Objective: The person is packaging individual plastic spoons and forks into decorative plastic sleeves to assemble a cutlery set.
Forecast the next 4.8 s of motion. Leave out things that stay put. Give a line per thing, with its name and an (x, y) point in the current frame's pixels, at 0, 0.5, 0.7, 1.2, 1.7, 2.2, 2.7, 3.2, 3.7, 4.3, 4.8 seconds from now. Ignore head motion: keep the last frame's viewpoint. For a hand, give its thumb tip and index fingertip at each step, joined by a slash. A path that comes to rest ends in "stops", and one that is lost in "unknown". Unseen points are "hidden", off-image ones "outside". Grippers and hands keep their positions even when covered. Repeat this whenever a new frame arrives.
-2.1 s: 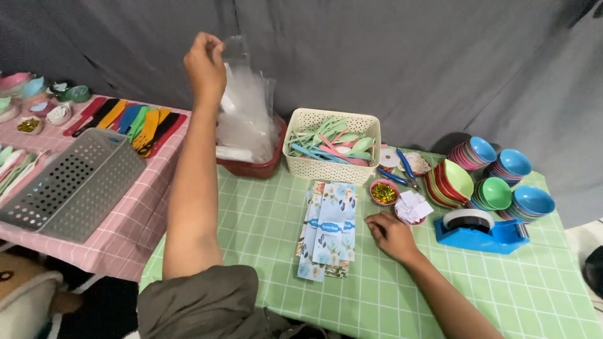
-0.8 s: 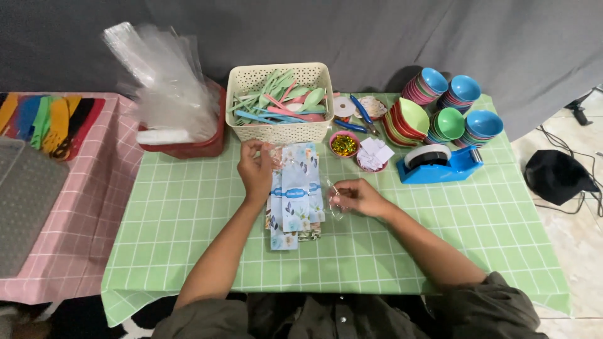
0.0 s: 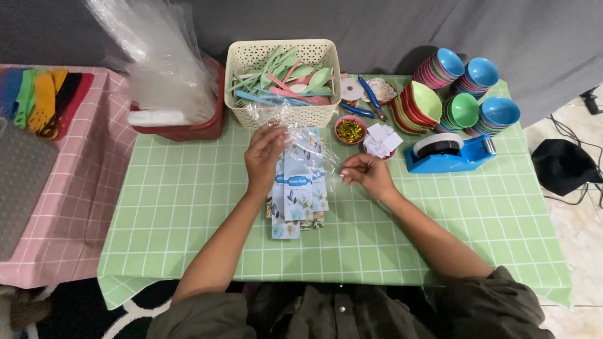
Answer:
clear plastic sleeve: (300, 146) (305, 137) (317, 141) (316, 149) (346, 185) (358, 184) (365, 192) (363, 199) (349, 204) (347, 209) (353, 227)
blue floral card: (298, 177) (298, 177) (298, 177) (298, 177) (298, 177) (298, 177) (298, 177) (301, 178) (306, 168) (307, 164) (339, 166)
left hand: (281, 140)/(280, 128) (302, 157)/(287, 124) (312, 169)/(303, 133) (313, 167)/(298, 128) (338, 204)/(340, 159) (347, 228)/(360, 220) (327, 205)/(342, 190) (314, 188)/(304, 129) (310, 174)/(299, 132) (297, 156)/(282, 126) (322, 172)/(328, 155)
right hand: (342, 173)/(345, 167) (338, 181)/(339, 176) (356, 160)/(337, 166) (334, 191)/(334, 195) (354, 156)/(351, 161) (370, 143)/(365, 158) (366, 150)/(365, 142) (357, 156)/(354, 143) (351, 163)/(358, 135) (343, 161)/(339, 155) (342, 171)/(338, 177)

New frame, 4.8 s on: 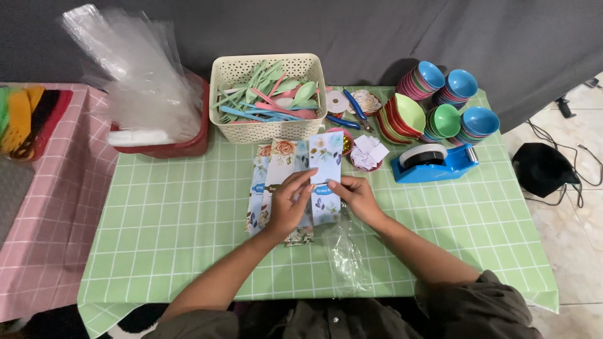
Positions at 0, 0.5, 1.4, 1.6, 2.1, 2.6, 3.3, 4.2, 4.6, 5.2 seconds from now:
clear plastic sleeve: (343, 240) (307, 241) (309, 244) (310, 243) (311, 243) (307, 243) (300, 244) (305, 248) (314, 247) (314, 246)
blue floral card: (326, 179) (325, 176) (375, 149) (376, 148) (366, 150) (355, 149) (351, 152) (332, 163) (329, 172) (325, 175)
left hand: (310, 186)/(315, 169) (307, 189)/(298, 173) (315, 191)/(294, 175) (316, 190)/(294, 173) (315, 191)/(295, 172) (315, 191)/(299, 171) (314, 190)/(302, 173) (320, 196)/(310, 175) (317, 192)/(313, 184) (310, 189)/(310, 188)
right hand: (330, 184)/(326, 189) (327, 184)/(322, 188) (351, 162)/(361, 162) (353, 163)/(362, 161) (348, 167)/(357, 166) (342, 168)/(348, 163) (338, 169)/(344, 167) (334, 173)/(331, 179) (335, 177)/(331, 176) (330, 185)/(327, 182)

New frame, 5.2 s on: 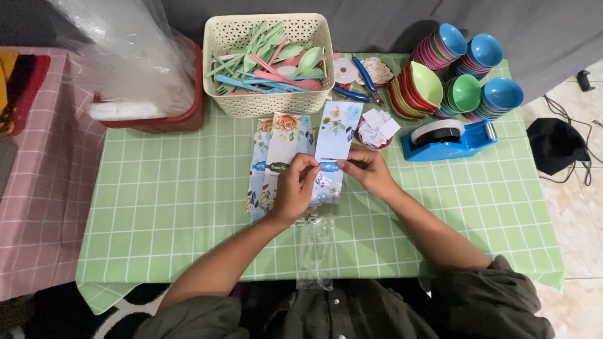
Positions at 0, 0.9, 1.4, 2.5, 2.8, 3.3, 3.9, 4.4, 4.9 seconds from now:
clear plastic sleeve: (318, 228) (333, 226) (329, 227) (338, 226) (341, 226) (355, 228) (349, 230) (336, 227) (332, 227)
blue floral card: (333, 153) (331, 157) (335, 161) (327, 161) (336, 159) (339, 165) (342, 166) (334, 166) (330, 180)
left hand: (315, 168)/(315, 167) (321, 169)/(312, 155) (321, 170)/(310, 152) (323, 170)/(321, 159) (320, 173)/(326, 158) (324, 175)/(327, 174) (326, 179)/(331, 176) (326, 174)/(321, 155) (319, 170)/(308, 146)
right hand: (336, 164)/(333, 161) (338, 155)/(344, 166) (343, 150)/(347, 154) (329, 169)/(333, 151) (338, 160)/(341, 156) (328, 167)/(332, 163) (342, 159)/(344, 165) (339, 158)/(339, 147) (339, 160)/(340, 158)

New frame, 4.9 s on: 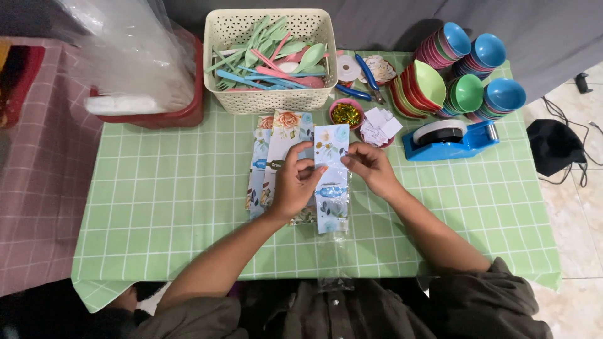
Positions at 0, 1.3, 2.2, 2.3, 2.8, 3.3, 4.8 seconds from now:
clear plastic sleeve: (334, 226) (345, 208) (338, 201) (338, 202) (338, 200) (338, 200) (328, 197)
blue floral card: (332, 179) (334, 177) (335, 170) (335, 170) (335, 169) (334, 170) (331, 165)
left hand: (321, 169)/(310, 144) (313, 156)/(311, 139) (290, 70)/(297, 67) (295, 71)/(297, 63) (292, 70)/(296, 71) (291, 70)/(303, 68) (331, 166)/(329, 147)

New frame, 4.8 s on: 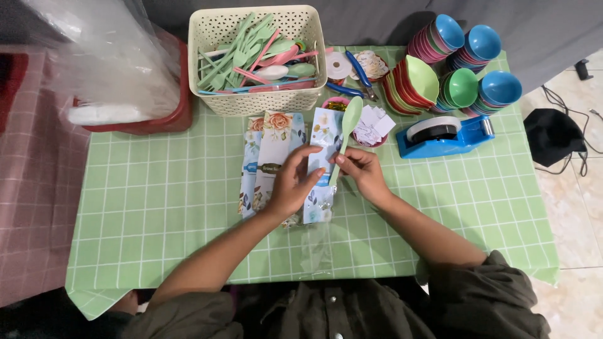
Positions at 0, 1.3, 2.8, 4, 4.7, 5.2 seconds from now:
clear plastic sleeve: (319, 200) (320, 204) (321, 196) (326, 189) (331, 180) (332, 180)
blue floral card: (322, 167) (328, 173) (330, 169) (325, 159) (333, 151) (332, 151)
green plastic spoon: (345, 137) (362, 134) (342, 148) (332, 149) (339, 141) (339, 141)
left hand: (321, 169)/(319, 149) (327, 185)/(328, 148) (323, 196)/(332, 148) (324, 186)/(322, 140) (227, 58)/(238, 49) (228, 63)/(230, 56)
right hand: (335, 157)/(333, 164) (349, 149)/(392, 104) (345, 143)/(360, 103) (347, 142)/(362, 107) (338, 156)/(347, 130) (336, 157)/(345, 134)

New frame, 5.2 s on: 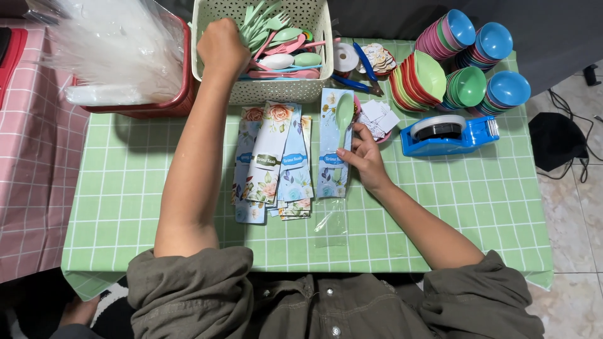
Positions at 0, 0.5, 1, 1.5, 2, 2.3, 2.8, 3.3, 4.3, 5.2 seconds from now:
green plastic spoon: (341, 136) (339, 137) (334, 144) (332, 143) (331, 140) (331, 140) (329, 142) (329, 139) (334, 138) (337, 139)
green plastic fork: hidden hidden (278, 98) (289, 111) (304, 122) (304, 123) (313, 135) (315, 133) (331, 140) (335, 142)
right hand: (338, 151)/(347, 128) (334, 154)/(343, 130) (336, 158)/(336, 126) (331, 160)/(332, 123) (334, 155)/(336, 122) (338, 149)/(336, 122) (335, 151)/(333, 126) (338, 148)/(336, 125) (339, 148)/(345, 120) (337, 147)/(353, 113)

